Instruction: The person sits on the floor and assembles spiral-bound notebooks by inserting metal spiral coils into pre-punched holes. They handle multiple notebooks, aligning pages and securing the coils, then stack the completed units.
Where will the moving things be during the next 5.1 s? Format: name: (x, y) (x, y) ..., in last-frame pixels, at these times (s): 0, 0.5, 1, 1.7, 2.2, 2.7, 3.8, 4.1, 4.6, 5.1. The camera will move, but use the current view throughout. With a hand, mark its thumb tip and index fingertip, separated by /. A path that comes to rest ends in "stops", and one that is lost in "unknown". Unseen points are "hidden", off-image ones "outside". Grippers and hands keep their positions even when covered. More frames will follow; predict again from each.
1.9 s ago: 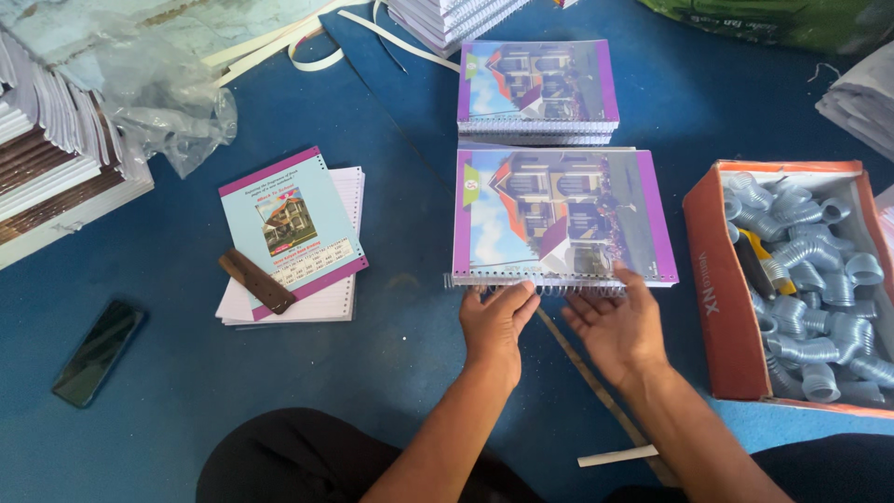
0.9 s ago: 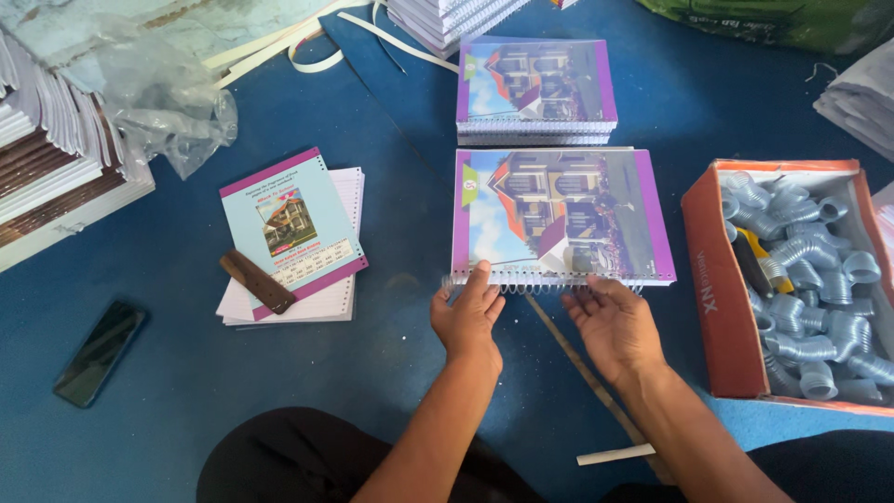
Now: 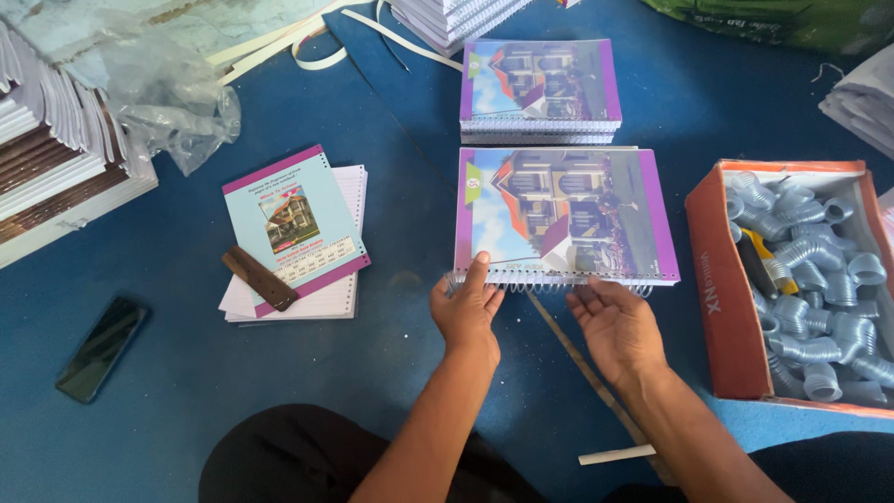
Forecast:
left hand: (485, 258)/(458, 272) (483, 277)/(478, 274) (480, 266)/(481, 282) (495, 271)/(489, 282) (468, 261)/(477, 263) (472, 256)/(480, 268) (475, 258)/(483, 266) (498, 273)/(493, 266) (497, 259)/(499, 275) (528, 279)/(525, 282)
right hand: (594, 276)/(595, 264) (598, 267)/(590, 283) (585, 280)/(579, 273) (601, 271)/(583, 277) (615, 266)/(605, 269) (621, 263)/(614, 276) (659, 266)/(638, 280) (653, 249)/(623, 281) (595, 278)/(594, 276) (591, 279)/(578, 277)

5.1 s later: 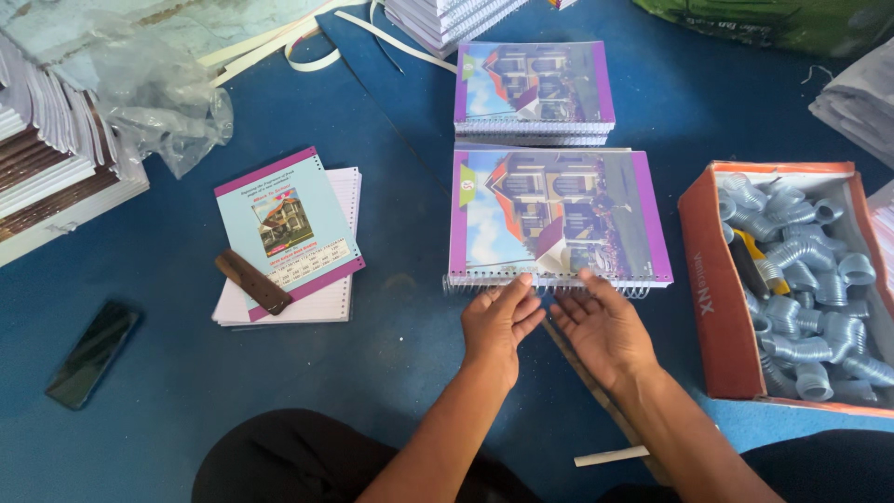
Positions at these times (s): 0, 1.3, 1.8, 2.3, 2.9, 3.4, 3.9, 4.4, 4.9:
left hand: (528, 280)/(524, 283) (485, 259)/(480, 264) (519, 262)/(513, 270) (534, 275)/(512, 256) (484, 268)/(485, 262) (485, 260)/(455, 269) (485, 261)/(463, 266) (480, 272)/(456, 261) (485, 256)/(463, 274)
right hand: (590, 280)/(578, 278) (611, 270)/(600, 273) (609, 271)/(605, 268) (613, 256)/(594, 274) (600, 263)/(590, 278) (665, 283)/(652, 282) (666, 283)/(659, 279) (672, 257)/(648, 289) (591, 274)/(590, 265)

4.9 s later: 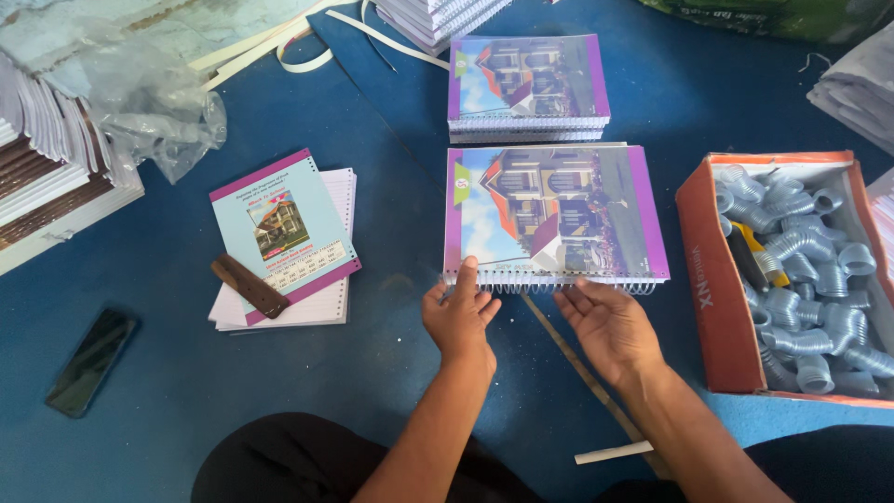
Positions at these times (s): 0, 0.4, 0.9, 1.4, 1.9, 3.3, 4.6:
left hand: (474, 261)/(454, 279) (509, 281)/(484, 262) (490, 271)/(493, 275) (466, 276)/(472, 283) (459, 270)/(467, 276) (471, 263)/(471, 279) (524, 281)/(522, 270)
right hand: (579, 277)/(578, 268) (593, 260)/(576, 275) (565, 282)/(563, 279) (568, 274)/(554, 285) (575, 279)/(575, 275) (621, 274)/(605, 271) (618, 267)/(606, 276)

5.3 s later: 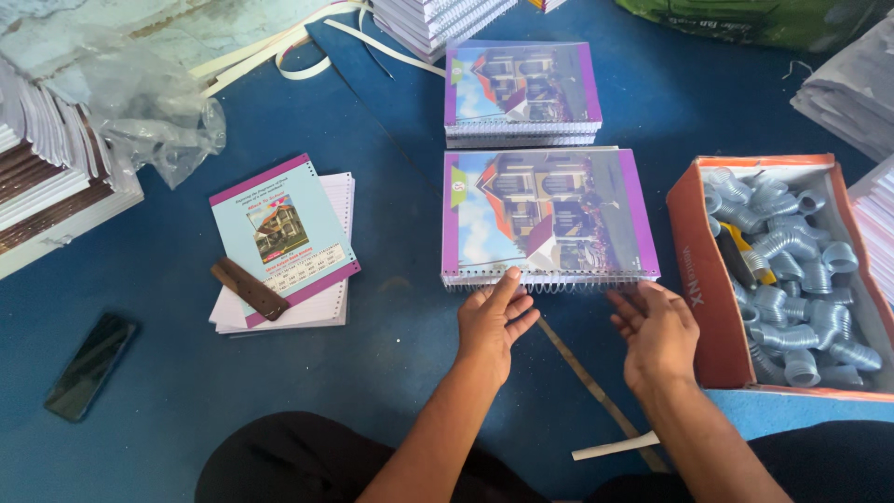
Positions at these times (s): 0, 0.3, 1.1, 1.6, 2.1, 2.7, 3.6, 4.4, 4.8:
left hand: (515, 272)/(516, 283) (514, 274)/(515, 286) (452, 282)/(421, 284) (446, 261)/(456, 284) (446, 271)/(444, 264) (454, 270)/(464, 281) (459, 268)/(463, 271) (477, 275)/(483, 272) (483, 265)/(486, 274)
right hand: (649, 285)/(643, 283) (654, 275)/(649, 283) (644, 260)/(606, 279) (591, 281)/(590, 273) (593, 264)/(581, 282) (593, 274)/(584, 273) (602, 272)/(596, 274) (612, 263)/(598, 275) (591, 273)/(585, 274)

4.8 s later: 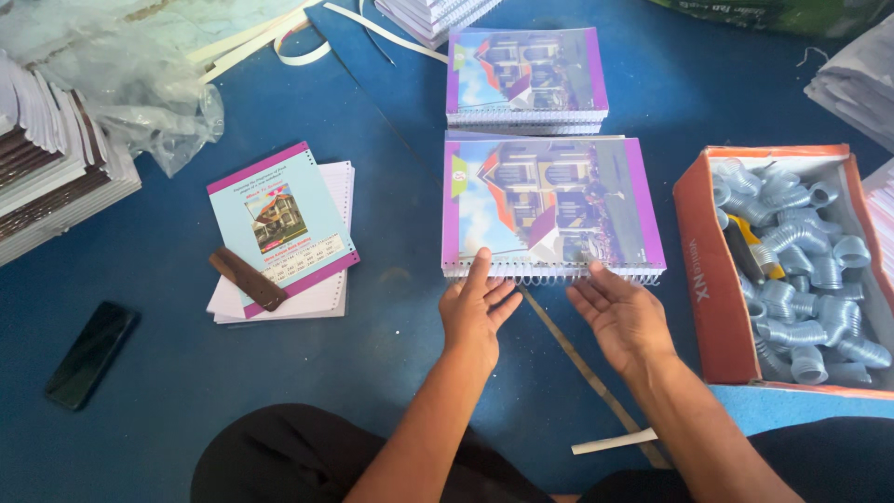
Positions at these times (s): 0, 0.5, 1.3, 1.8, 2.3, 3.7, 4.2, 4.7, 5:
purple notebook with house cover: (552, 204) (549, 206) (553, 204) (552, 205) (562, 192) (586, 279) (568, 282) stops
spiral binding coil: (552, 272) (550, 274) (553, 274) (552, 275) (565, 241) (591, 235) (573, 244) stops
left hand: (487, 256)/(490, 266) (504, 261)/(504, 268) (476, 255)/(486, 268) (467, 259)/(469, 261) (433, 243)/(449, 216) (465, 257)/(458, 231) (483, 280)/(457, 239) (484, 273)/(469, 248) (483, 270)/(468, 241)
right hand: (598, 266)/(591, 267) (647, 265)/(616, 258) (652, 259)/(623, 265) (641, 255)/(625, 257) (691, 251)/(684, 202) (709, 268)/(731, 230) (663, 283)/(662, 254) (672, 276)/(670, 259) (674, 283)/(668, 249)

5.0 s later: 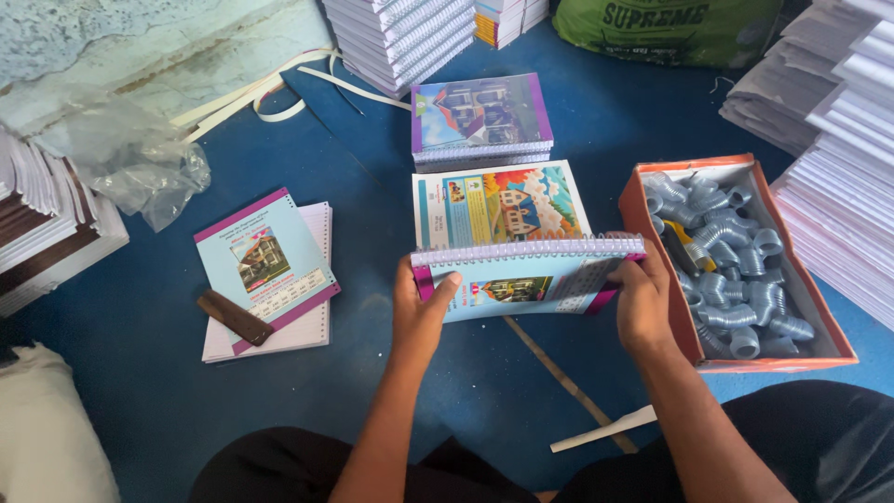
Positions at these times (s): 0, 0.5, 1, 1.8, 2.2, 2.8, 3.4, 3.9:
left hand: (454, 277)/(438, 253) (507, 251)/(513, 227) (631, 248)/(614, 233) (625, 239)/(622, 225) (622, 236)/(623, 224) (628, 236)/(629, 223) (627, 245)/(636, 223) (627, 234)/(633, 212)
right hand: (621, 275)/(612, 246) (618, 265)/(610, 248) (626, 262)/(621, 229) (640, 237)/(625, 235) (643, 238)/(630, 236) (639, 239)/(630, 240) (654, 233)/(636, 227) (652, 225)/(637, 222)

